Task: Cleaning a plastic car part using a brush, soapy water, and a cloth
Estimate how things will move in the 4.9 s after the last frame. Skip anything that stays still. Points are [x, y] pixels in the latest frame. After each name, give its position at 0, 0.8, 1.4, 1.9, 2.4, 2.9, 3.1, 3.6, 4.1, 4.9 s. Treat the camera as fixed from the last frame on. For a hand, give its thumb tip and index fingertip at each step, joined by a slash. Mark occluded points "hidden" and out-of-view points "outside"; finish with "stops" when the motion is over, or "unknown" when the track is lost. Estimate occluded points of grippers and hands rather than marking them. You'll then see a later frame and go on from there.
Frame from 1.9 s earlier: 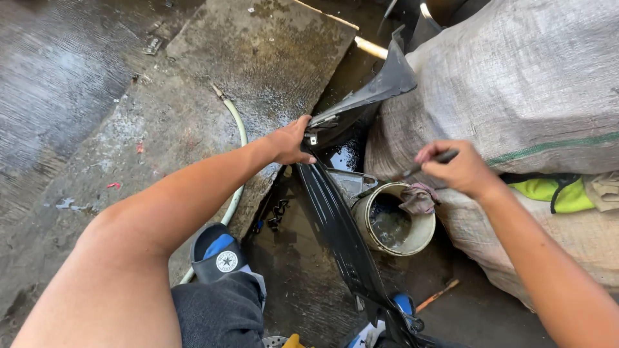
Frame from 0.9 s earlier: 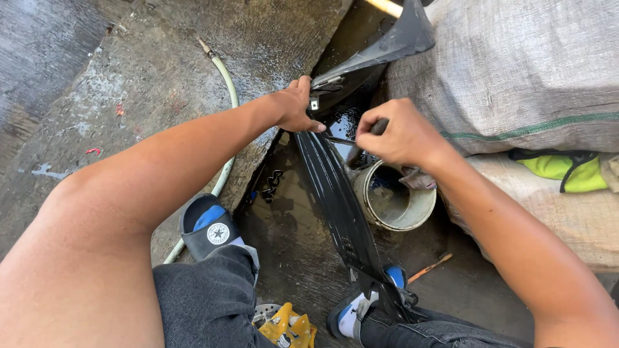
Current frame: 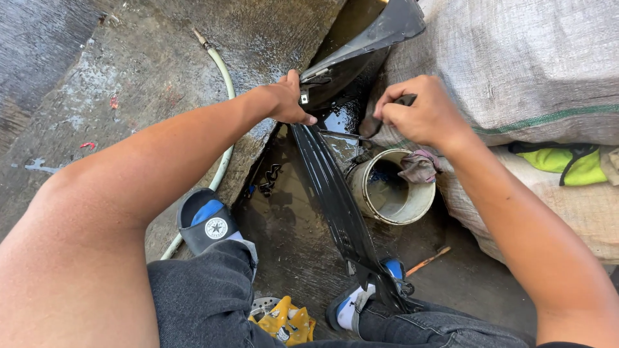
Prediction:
black plastic vehicle panel: [323, 176] [325, 176] [322, 176] [323, 177] [321, 175] [317, 165] [322, 164] [318, 158] [321, 161] [323, 169]
dark-handled paintbrush: [387, 113] [349, 141] [363, 118] [394, 121] [412, 157] [393, 160] [411, 95] [365, 94] [376, 110] [336, 113]
left hand: [315, 122]/[291, 88] [318, 121]/[294, 77] [315, 123]/[293, 79] [318, 122]/[294, 81] [304, 113]/[295, 71] [293, 91]/[296, 75] [300, 88]/[298, 81] [316, 77]/[307, 77] [317, 84]/[307, 81] [315, 92]/[312, 86]
right hand: [385, 117]/[380, 120] [356, 143]/[345, 156] [370, 126]/[359, 124] [395, 130]/[382, 132] [417, 156]/[408, 158] [398, 163]/[391, 163] [410, 100]/[402, 96] [367, 109]/[364, 93] [379, 124]/[378, 99] [335, 124]/[337, 116]

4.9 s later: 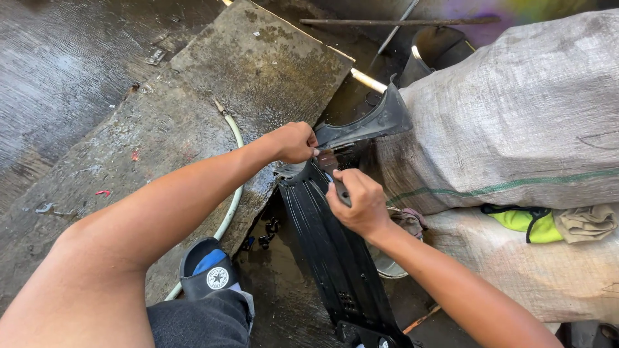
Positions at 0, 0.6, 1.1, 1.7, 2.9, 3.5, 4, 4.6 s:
dark-handled paintbrush: [335, 174] [361, 174] [336, 177] [318, 177] [357, 164] [350, 169] [368, 170] [401, 196]
left hand: [317, 155]/[314, 150] [317, 154]/[313, 150] [318, 153]/[314, 148] [315, 149]/[314, 148] [313, 153]/[312, 145] [313, 155]/[311, 147] [307, 157]/[318, 148] [314, 158]/[320, 129]
right hand: [333, 183]/[335, 176] [359, 181]/[362, 178] [336, 184]/[338, 179] [325, 191]/[326, 189] [355, 168]/[357, 165] [351, 176]/[351, 173] [367, 175]/[370, 169] [394, 196]/[390, 195]

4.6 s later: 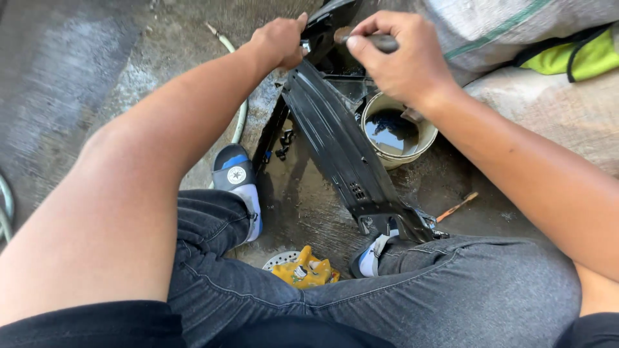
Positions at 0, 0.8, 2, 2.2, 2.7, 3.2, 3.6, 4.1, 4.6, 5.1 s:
dark-handled paintbrush: [366, 40] outside [302, 61] [320, 46] [300, 70] [323, 56] [320, 60] [320, 48] [435, 85] [407, 132]
left hand: [300, 52]/[299, 15] [293, 51]/[302, 33] [308, 62]/[309, 57] [307, 62]/[308, 55] [308, 59]/[308, 53] [299, 56]/[305, 43] [303, 56]/[308, 43] [304, 53]/[309, 41] [298, 56]/[302, 43] [297, 53]/[298, 43]
right hand: [355, 43]/[354, 43] outside [300, 62]/[299, 63] [319, 48]/[317, 48] [299, 73]/[299, 73] [321, 58]/[320, 54] [316, 59]/[316, 58] [315, 47]/[315, 46] [430, 82]/[434, 83] [404, 136]/[404, 137]

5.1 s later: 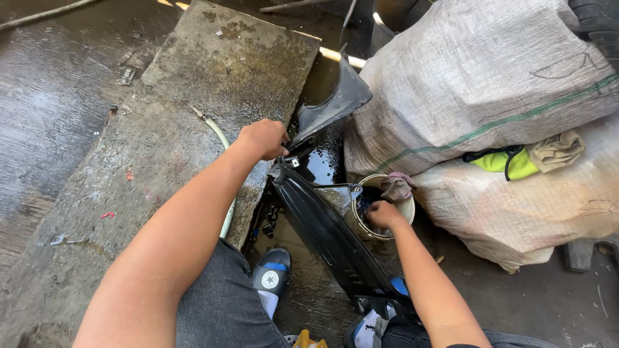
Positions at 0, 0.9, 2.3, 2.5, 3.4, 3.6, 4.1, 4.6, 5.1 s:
black plastic vehicle panel: [314, 215] [312, 219] [307, 225] [306, 222] [307, 211] [305, 213] [308, 214] [307, 207] [312, 227]
dark-handled paintbrush: [370, 210] [336, 199] [364, 180] [371, 175] [359, 137] [314, 155] [290, 172] [312, 161] [396, 172]
left hand: [286, 152]/[285, 142] [301, 174]/[288, 124] [297, 181]/[286, 125] [296, 179]/[285, 123] [277, 144]/[281, 142] [275, 143]/[283, 143] [277, 141]/[283, 146] [278, 142]/[280, 143] [295, 215]/[323, 186]
right hand: [369, 214]/[368, 214] [338, 201]/[336, 196] [364, 181]/[361, 180] [370, 176]/[371, 180] [361, 145]/[356, 137] [313, 159]/[309, 152] [290, 177]/[286, 171] [315, 165]/[310, 161] [391, 176]/[389, 171]

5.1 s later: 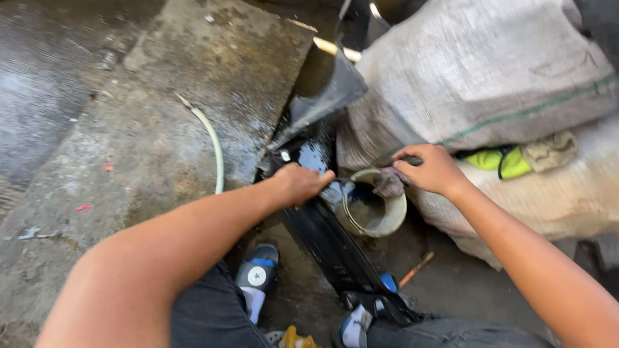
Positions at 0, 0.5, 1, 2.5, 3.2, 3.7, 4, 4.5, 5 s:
black plastic vehicle panel: [311, 217] [295, 185] [276, 150] [294, 150] [299, 155] [298, 149] [304, 146] [315, 152] [308, 149]
dark-handled paintbrush: [401, 161] [390, 189] [373, 195] [391, 205] [383, 216] [389, 216] [389, 218] [391, 225] [382, 218]
left hand: [293, 205]/[323, 175] [282, 165]/[306, 146] [255, 135]/[277, 107] [297, 144]/[321, 110] [317, 150]/[326, 103] [314, 146]/[328, 95] [321, 149]/[335, 96] [329, 151]/[348, 143] [324, 206]/[362, 187]
right hand: [396, 165]/[394, 160] [391, 196]/[389, 192] [370, 200]/[371, 194] [397, 207]/[391, 207] [386, 221]/[382, 214] [389, 220]/[384, 214] [388, 223]/[384, 217] [389, 231]/[384, 228] [378, 224]/[375, 220]

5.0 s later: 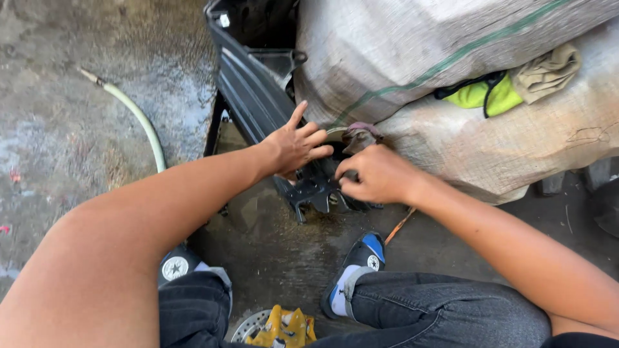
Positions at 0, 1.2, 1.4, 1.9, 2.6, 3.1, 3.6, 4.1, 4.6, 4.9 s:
black plastic vehicle panel: [263, 111] [262, 107] [261, 106] [261, 107] [261, 106] [261, 105] [260, 106] [259, 106] [258, 115] [243, 114]
dark-handled paintbrush: [350, 177] [355, 191] [360, 190] [356, 189] [376, 173] [372, 174] [390, 179] [384, 175] [372, 168] [329, 188]
left hand: [293, 172]/[329, 146] [289, 150]/[324, 144] [284, 151]/[324, 143] [279, 153]/[323, 142] [272, 153]/[321, 141] [273, 154]/[321, 141] [302, 144]/[318, 143] [305, 143]/[321, 141] [290, 151]/[301, 153] [263, 161]/[274, 163]
right hand: [346, 184]/[343, 181] [351, 194]/[351, 195] [357, 197]/[360, 199] [354, 194]/[349, 192] [375, 176]/[369, 175] [376, 179]/[362, 178] [399, 186]/[391, 188] [393, 179]/[383, 183] [376, 173]/[365, 172] [329, 193]/[323, 192]

